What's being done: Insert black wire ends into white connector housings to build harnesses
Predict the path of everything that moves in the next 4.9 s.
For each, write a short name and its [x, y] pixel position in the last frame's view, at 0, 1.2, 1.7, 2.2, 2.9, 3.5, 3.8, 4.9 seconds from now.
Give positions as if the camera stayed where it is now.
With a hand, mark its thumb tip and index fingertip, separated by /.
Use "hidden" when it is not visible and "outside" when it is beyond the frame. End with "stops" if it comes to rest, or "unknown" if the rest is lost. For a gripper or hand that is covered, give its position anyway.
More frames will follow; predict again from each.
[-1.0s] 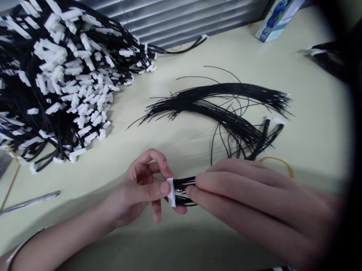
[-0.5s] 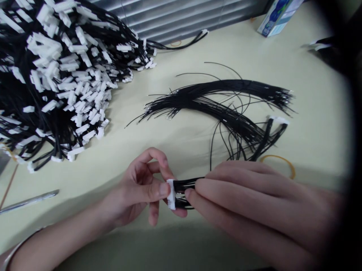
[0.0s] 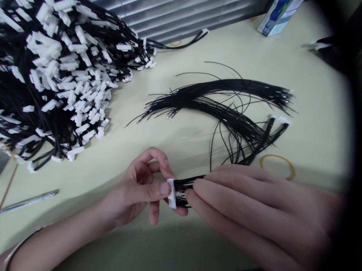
black wire harness with white connectors: [180, 187] [180, 184] [180, 184] [179, 183] [196, 168] [181, 171] [183, 165] [181, 175]
left hand: [166, 184]/[166, 168] [168, 181]/[166, 167] [171, 182]/[172, 172] [172, 181]/[178, 177] [172, 174]/[176, 160] [172, 174]/[174, 158] [169, 175]/[174, 160] [174, 182]/[178, 168]

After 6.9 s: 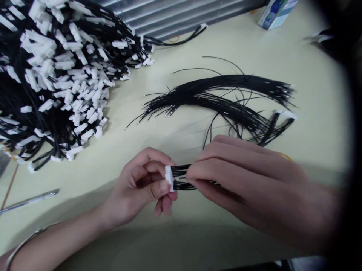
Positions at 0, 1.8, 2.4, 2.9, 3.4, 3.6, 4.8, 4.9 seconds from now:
black wire harness with white connectors: [179, 173] [197, 137] [198, 142] [180, 168] [179, 167] [180, 167] [180, 171] [180, 171]
left hand: [167, 183]/[172, 167] [158, 156]/[155, 147] [163, 160]/[159, 149] [167, 178]/[170, 165] [166, 175]/[169, 162] [166, 176]/[170, 163] [167, 180]/[171, 167] [167, 181]/[171, 167]
right hand: [201, 183]/[192, 184] [204, 156]/[187, 150] [198, 204]/[199, 210] [217, 172]/[202, 177] [203, 173]/[194, 173] [200, 175]/[195, 175] [203, 174]/[195, 176] [202, 178]/[196, 178]

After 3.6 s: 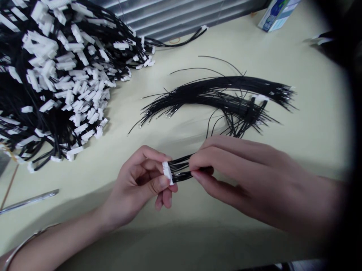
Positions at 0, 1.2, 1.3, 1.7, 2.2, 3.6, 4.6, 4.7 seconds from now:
black wire harness with white connectors: [180, 168] [180, 172] [180, 172] [179, 176] [201, 170] [178, 178] [175, 175] [175, 175]
left hand: [166, 178]/[170, 164] [167, 182]/[171, 168] [167, 182]/[171, 168] [170, 185]/[173, 170] [179, 184]/[177, 173] [168, 183]/[167, 173] [165, 182]/[167, 170] [165, 182]/[168, 171]
right hand: [200, 177]/[195, 177] [203, 176]/[196, 177] [202, 180]/[196, 179] [195, 183]/[192, 188] [191, 118]/[184, 118] [186, 168]/[181, 173] [196, 167]/[194, 177] [197, 167]/[194, 178]

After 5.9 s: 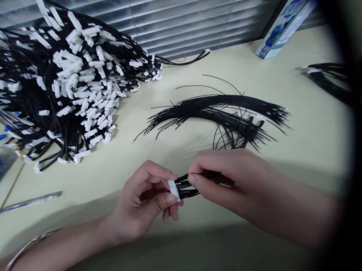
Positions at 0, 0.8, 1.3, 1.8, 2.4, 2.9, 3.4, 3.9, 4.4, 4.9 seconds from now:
black wire harness with white connectors: [183, 187] [183, 189] [183, 192] [207, 180] [201, 178] [182, 173] [164, 176] [164, 179] stops
left hand: [174, 193]/[175, 182] [173, 195]/[174, 183] [174, 196]/[173, 190] [180, 200]/[179, 187] [181, 194]/[177, 183] [163, 178]/[160, 170] [154, 181]/[154, 169] [154, 185]/[154, 172] [155, 184]/[156, 171] [158, 185]/[159, 173]
right hand: [197, 178]/[203, 193] [196, 180]/[207, 197] [193, 184]/[197, 199] [177, 134]/[174, 138] [145, 133]/[148, 134] [135, 136]/[136, 142] [181, 168]/[183, 179] [179, 168]/[188, 182] [182, 168]/[185, 185] [181, 171]/[184, 189]

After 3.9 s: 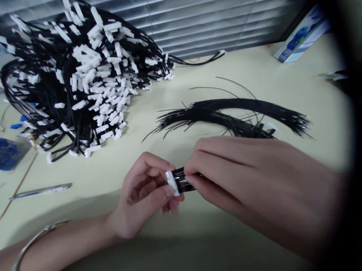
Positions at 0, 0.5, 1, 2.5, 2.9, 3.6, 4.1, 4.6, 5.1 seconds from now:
black wire harness with white connectors: [180, 181] [180, 179] [182, 180] [183, 180] [181, 177] [178, 175] [176, 172] [175, 173] [179, 178]
left hand: [168, 186]/[170, 172] [169, 184]/[172, 171] [172, 186]/[175, 173] [175, 186]/[177, 173] [172, 183]/[173, 172] [167, 178]/[168, 169] [166, 177]/[166, 166] [167, 178]/[167, 168] [170, 181]/[171, 171]
right hand: [197, 170]/[207, 186] [199, 170]/[201, 189] [197, 173]/[200, 192] [191, 171]/[199, 182] [199, 173]/[192, 183] [191, 164]/[185, 168] [200, 167]/[186, 172] [210, 168]/[191, 179] [187, 168]/[187, 178]

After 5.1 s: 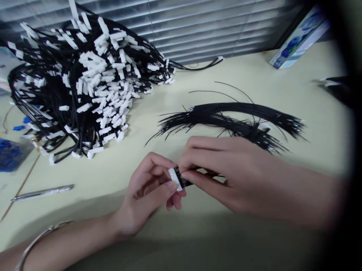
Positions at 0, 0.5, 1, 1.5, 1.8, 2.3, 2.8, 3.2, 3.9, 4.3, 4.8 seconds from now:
black wire harness with white connectors: [181, 178] [211, 175] [214, 174] [213, 175] [213, 175] [212, 174] [197, 171] [184, 174] [181, 179] stops
single black wire: hidden hidden hidden hidden [181, 150] [180, 144] [181, 148] [179, 160] [182, 174] stops
left hand: [173, 182]/[173, 172] [187, 186]/[182, 177] [187, 184]/[183, 175] [187, 183]/[182, 174] [188, 184]/[182, 175] [187, 183]/[181, 174] [177, 178]/[174, 169] [172, 178]/[170, 167] [172, 183]/[169, 174] [171, 182]/[169, 171] [171, 182]/[169, 171]
right hand: [189, 168]/[189, 178] [190, 130]/[185, 133] [186, 140]/[181, 140] [188, 145]/[187, 148] [186, 145]/[186, 147] [186, 140]/[183, 145] [191, 141]/[186, 146] [192, 155]/[188, 163] [191, 174]/[186, 177] [189, 175]/[193, 182] [190, 174]/[196, 184]

